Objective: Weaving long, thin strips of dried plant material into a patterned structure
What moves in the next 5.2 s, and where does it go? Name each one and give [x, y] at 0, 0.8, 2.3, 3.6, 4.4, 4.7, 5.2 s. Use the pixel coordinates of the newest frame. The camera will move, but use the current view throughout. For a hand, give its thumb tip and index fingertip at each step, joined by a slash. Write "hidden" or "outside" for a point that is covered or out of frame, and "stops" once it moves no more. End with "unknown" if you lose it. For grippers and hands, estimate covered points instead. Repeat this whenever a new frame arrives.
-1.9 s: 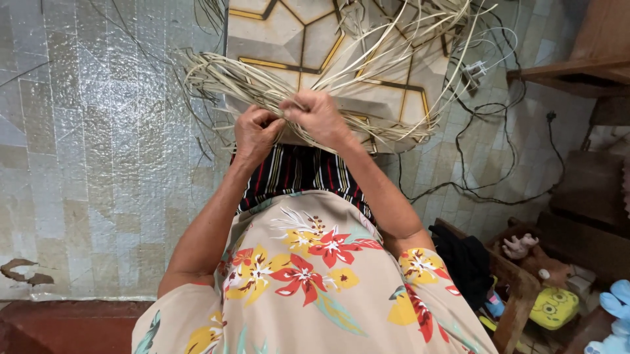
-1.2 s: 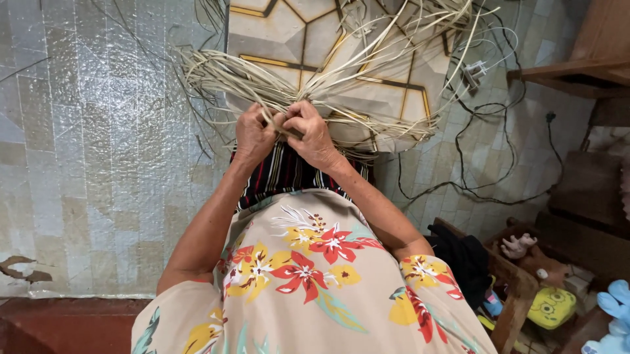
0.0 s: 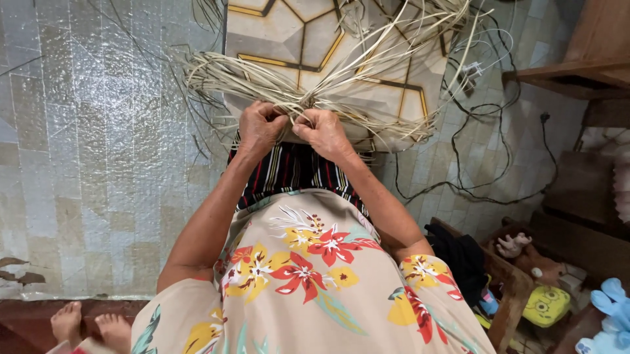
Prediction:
bundle of partly woven dried plant strips: [293, 106] [287, 106] [291, 107] [286, 107] [284, 115] [291, 104] [295, 107]
right hand: [294, 128]/[295, 127] [285, 112]/[282, 106] [292, 125]/[299, 117] [289, 112]/[287, 105] [287, 139]/[292, 135] [293, 122]/[297, 117] [300, 126]/[303, 128]

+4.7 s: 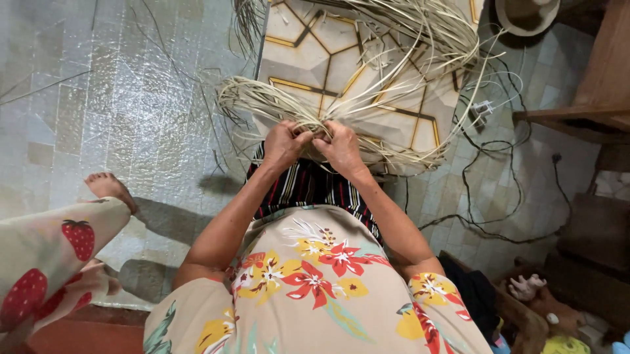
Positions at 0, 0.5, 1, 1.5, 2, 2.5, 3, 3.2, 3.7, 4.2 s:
right hand: [313, 140]/[317, 136] [319, 144]/[322, 147] [316, 150]/[316, 146] [317, 139]/[308, 135] [317, 133]/[316, 131] [312, 152]/[316, 148] [316, 149]/[320, 150] [316, 147]/[318, 144] [322, 134]/[317, 136] [319, 131]/[318, 126]

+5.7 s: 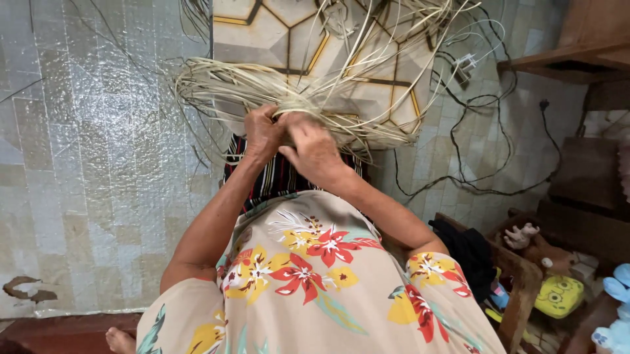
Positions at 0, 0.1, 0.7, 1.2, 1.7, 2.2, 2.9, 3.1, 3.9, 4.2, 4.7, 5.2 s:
bundle of partly woven dried plant strips: [293, 106] [295, 106] [303, 116] [303, 115] [309, 112] [297, 108] [304, 114] [301, 111] [298, 115] [292, 118] [284, 118] [279, 116]
left hand: [290, 115]/[282, 119] [291, 116]/[283, 121] [227, 38]/[237, 38] outside [298, 115]/[287, 129] [294, 115]/[288, 117] [297, 107]/[286, 109] [290, 103]/[281, 108] [278, 121]/[269, 122] [273, 130]/[269, 126] [275, 129]/[273, 125] [274, 132]/[275, 126]
right hand: [280, 151]/[284, 130] [294, 146]/[301, 121] [313, 139]/[310, 144] [309, 140]/[312, 142] [302, 141]/[312, 138] [298, 116]/[291, 108] [232, 242]/[215, 243] [227, 271]/[193, 260] [294, 138]/[297, 135] [291, 136]/[293, 135] [280, 131]/[273, 122] [273, 121]/[274, 113]

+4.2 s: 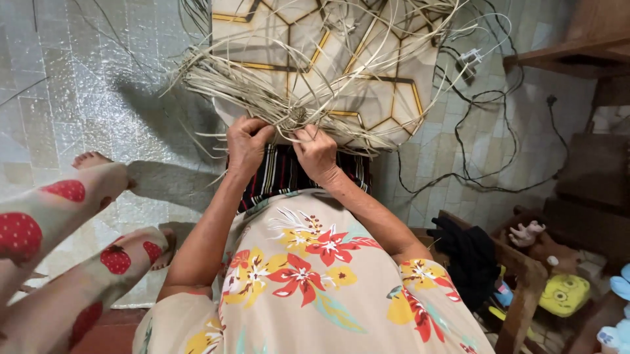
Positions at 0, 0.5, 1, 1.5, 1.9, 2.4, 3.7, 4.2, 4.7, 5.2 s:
bundle of partly woven dried plant strips: [292, 117] [284, 117] [280, 115] [279, 116] [284, 116] [280, 116] stops
left hand: [274, 129]/[270, 125] [275, 128]/[274, 124] [274, 131]/[276, 125] [278, 126]/[284, 122] [279, 122]/[279, 121] [284, 124]/[284, 123] [279, 127]/[281, 129] [280, 129]/[281, 126] [287, 122]/[281, 126] [291, 127]/[287, 130]
right hand: [291, 136]/[294, 134] [281, 130]/[273, 122] [273, 120]/[274, 112] [270, 118]/[272, 110] [283, 127]/[276, 131] [275, 110]/[279, 114] [278, 115]/[292, 114] [281, 113]/[281, 109] [285, 133]/[283, 131] [283, 118]/[290, 123]

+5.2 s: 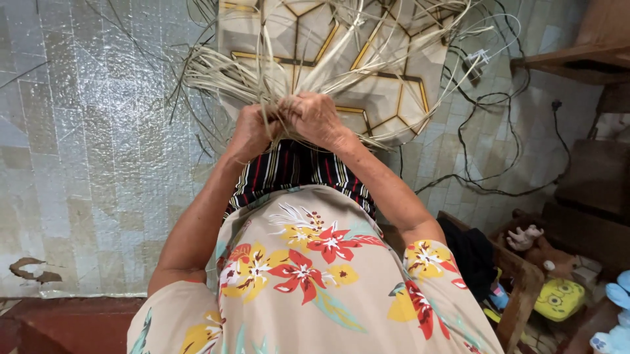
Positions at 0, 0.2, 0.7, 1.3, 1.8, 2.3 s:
left hand: [295, 122]/[291, 125] [293, 120]/[289, 125] [285, 120]/[282, 121] [293, 120]/[288, 121] [280, 116]/[279, 118] [286, 112]/[283, 116]
right hand: [287, 112]/[294, 117] [283, 110]/[296, 113] [280, 115]/[284, 118] [281, 103]/[280, 106] [287, 110]/[282, 112] [295, 120]/[289, 120]

